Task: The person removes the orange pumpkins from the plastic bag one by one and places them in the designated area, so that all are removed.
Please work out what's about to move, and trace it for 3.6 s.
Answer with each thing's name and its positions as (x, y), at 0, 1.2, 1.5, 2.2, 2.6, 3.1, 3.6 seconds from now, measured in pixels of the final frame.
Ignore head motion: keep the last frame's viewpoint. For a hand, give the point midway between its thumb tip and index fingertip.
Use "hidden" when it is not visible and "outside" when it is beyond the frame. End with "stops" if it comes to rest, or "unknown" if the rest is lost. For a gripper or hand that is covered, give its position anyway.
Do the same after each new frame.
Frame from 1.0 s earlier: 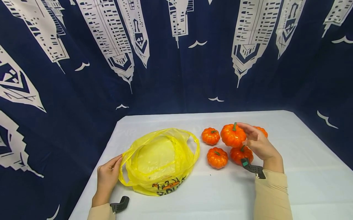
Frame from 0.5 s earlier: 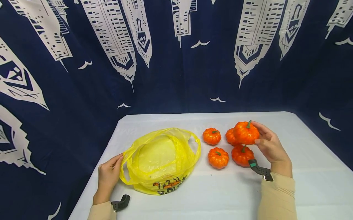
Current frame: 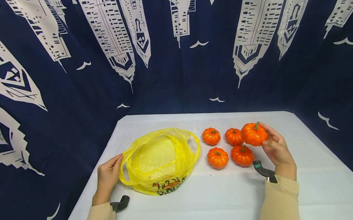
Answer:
small orange pumpkin: (254, 134) (269, 143) (269, 145) (269, 150) (268, 152) stops
right hand: (264, 132) (279, 141) (280, 144) (279, 148) (277, 149) (275, 149) (274, 150)

